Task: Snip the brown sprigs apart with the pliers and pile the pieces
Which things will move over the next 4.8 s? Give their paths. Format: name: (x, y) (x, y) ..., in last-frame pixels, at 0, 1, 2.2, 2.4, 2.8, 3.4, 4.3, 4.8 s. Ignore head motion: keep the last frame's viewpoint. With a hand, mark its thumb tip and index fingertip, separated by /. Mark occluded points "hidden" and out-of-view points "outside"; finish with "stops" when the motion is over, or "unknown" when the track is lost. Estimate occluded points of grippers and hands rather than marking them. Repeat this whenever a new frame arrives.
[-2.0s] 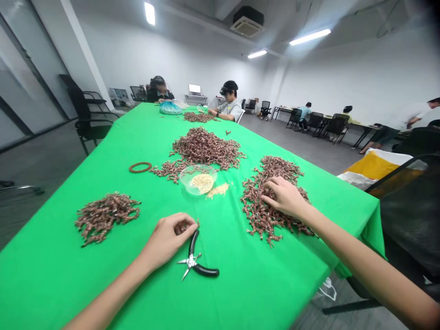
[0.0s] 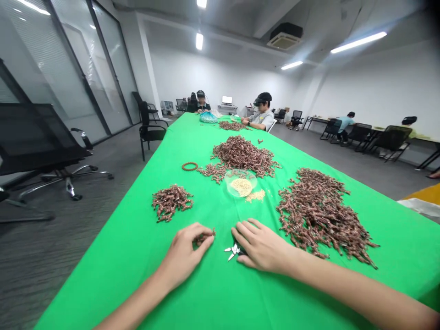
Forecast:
black-handled pliers: (237, 249) (227, 244) (237, 246) (235, 249) (234, 249) (233, 251) stops
brown sprig: (203, 238) (207, 235) (210, 256) (211, 257) (210, 257) (211, 261) (211, 262) (207, 258)
left hand: (215, 237)/(216, 239) (214, 236)/(215, 234) (217, 246)/(214, 252) (216, 246)/(216, 248) (218, 247)/(217, 250) (221, 252)/(218, 254) (221, 252)/(218, 257) (217, 243)/(216, 252)
right hand: (236, 263)/(231, 234) (228, 248)/(227, 249) (237, 256)/(230, 250) (236, 257)/(231, 254) (235, 255)/(233, 255) (232, 258)/(231, 255) (231, 261)/(230, 256) (231, 261)/(230, 256)

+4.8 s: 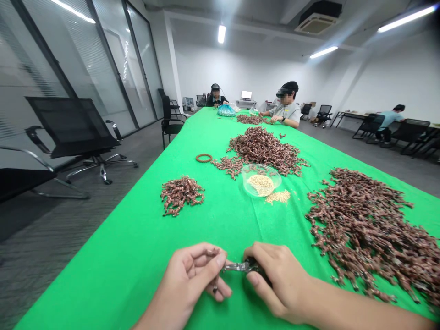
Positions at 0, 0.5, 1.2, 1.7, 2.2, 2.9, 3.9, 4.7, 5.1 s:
black-handled pliers: (248, 267) (252, 257) (252, 269) (254, 266) (254, 272) (259, 262) (256, 258) (251, 271) (249, 274)
brown sprig: (216, 272) (219, 265) (226, 275) (226, 276) (226, 280) (224, 274) (219, 269) (226, 274) (225, 277)
left hand: (231, 255)/(229, 265) (229, 255)/(233, 259) (235, 270)/(239, 270) (233, 268)/(240, 272) (236, 276)/(240, 278) (233, 270)/(233, 266) (232, 280)/(228, 277) (235, 290)/(231, 258) (236, 287)/(233, 262)
right hand: (247, 280)/(246, 270) (251, 269)/(248, 262) (251, 280)/(251, 259) (253, 277)/(253, 257) (251, 281)/(254, 262) (256, 272)/(256, 261) (254, 265)/(254, 260) (250, 279)/(250, 267) (250, 281)/(250, 269)

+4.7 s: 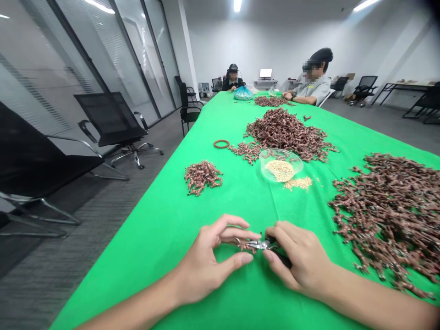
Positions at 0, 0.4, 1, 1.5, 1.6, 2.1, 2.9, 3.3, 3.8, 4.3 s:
black-handled pliers: (267, 246) (266, 248) (268, 248) (267, 247) (267, 247) (268, 253) (270, 233) (267, 237) (264, 244) (263, 246)
brown sprig: (244, 245) (243, 247) (243, 245) (243, 246) (243, 247) (243, 248) (229, 223) (227, 221) (189, 175) hidden
left hand: (253, 259)/(249, 232) (254, 256)/(250, 236) (250, 255)/(251, 239) (251, 253)/(251, 237) (252, 255)/(252, 239) (250, 256)/(251, 242) (232, 228)/(233, 216) (235, 223)/(228, 217) (192, 175)/(190, 172) unknown
right hand: (266, 252)/(266, 242) (266, 254)/(266, 244) (266, 255)/(268, 248) (266, 254)/(266, 242) (266, 254)/(266, 242) (264, 258)/(268, 246) (272, 238)/(270, 239) (272, 240)/(274, 250) (268, 249)/(269, 254) (268, 251)/(269, 254)

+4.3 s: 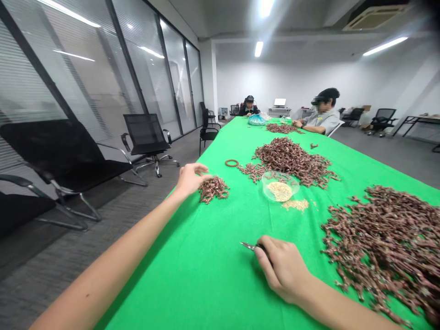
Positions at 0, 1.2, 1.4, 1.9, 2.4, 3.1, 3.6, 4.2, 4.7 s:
black-handled pliers: (254, 247) (259, 265) (253, 258) (264, 245) (258, 243) (258, 247) (260, 246) (256, 247) (256, 246)
brown sprig: hidden (327, 237) (305, 224) (242, 226) (238, 239) (239, 242) (237, 242) stops
right hand: (257, 250)/(259, 256) (251, 265)/(250, 253) (251, 262)/(258, 259) (264, 249)/(261, 246) (257, 248)/(259, 241) (255, 250)/(260, 240) (256, 250)/(259, 246) (255, 252)/(255, 253) (254, 251)/(255, 252)

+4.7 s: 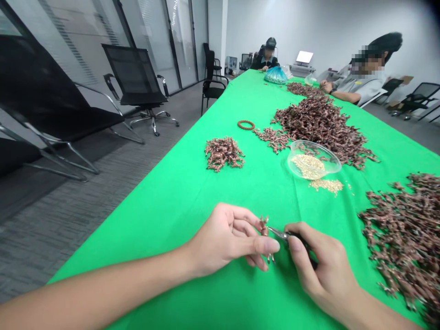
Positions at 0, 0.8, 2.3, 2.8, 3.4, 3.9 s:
black-handled pliers: (288, 237) (288, 236) (290, 234) (288, 242) (285, 243) (288, 246)
brown sprig: (265, 237) (267, 238) (263, 223) (263, 226) (260, 229) (261, 236)
left hand: (281, 257)/(267, 243) (285, 261)/(270, 244) (276, 236)/(277, 223) (272, 235)/(275, 218) (277, 245)/(276, 214) (285, 263)/(280, 224)
right hand: (287, 243)/(286, 244) (289, 244)/(286, 241) (293, 240)/(289, 244) (288, 250)/(285, 247) (286, 252)/(284, 245) (283, 255)/(285, 244)

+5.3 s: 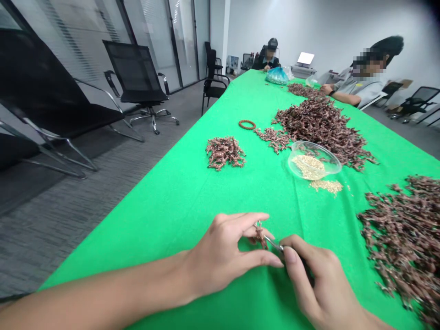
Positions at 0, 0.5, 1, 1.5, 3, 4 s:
black-handled pliers: (281, 249) (282, 248) (282, 250) (289, 234) (288, 247) (341, 323)
brown sprig: (260, 236) (260, 233) (261, 235) (256, 227) hidden hidden
left hand: (282, 266)/(271, 216) (284, 267)/(271, 217) (284, 266)/(269, 216) (279, 254)/(265, 211) (251, 164)/(243, 148) (383, 243)/(368, 232)
right hand: (281, 258)/(282, 267) (282, 256)/(281, 263) (282, 253)/(285, 274) (295, 237)/(295, 261) (288, 250)/(289, 262) outside/(315, 311)

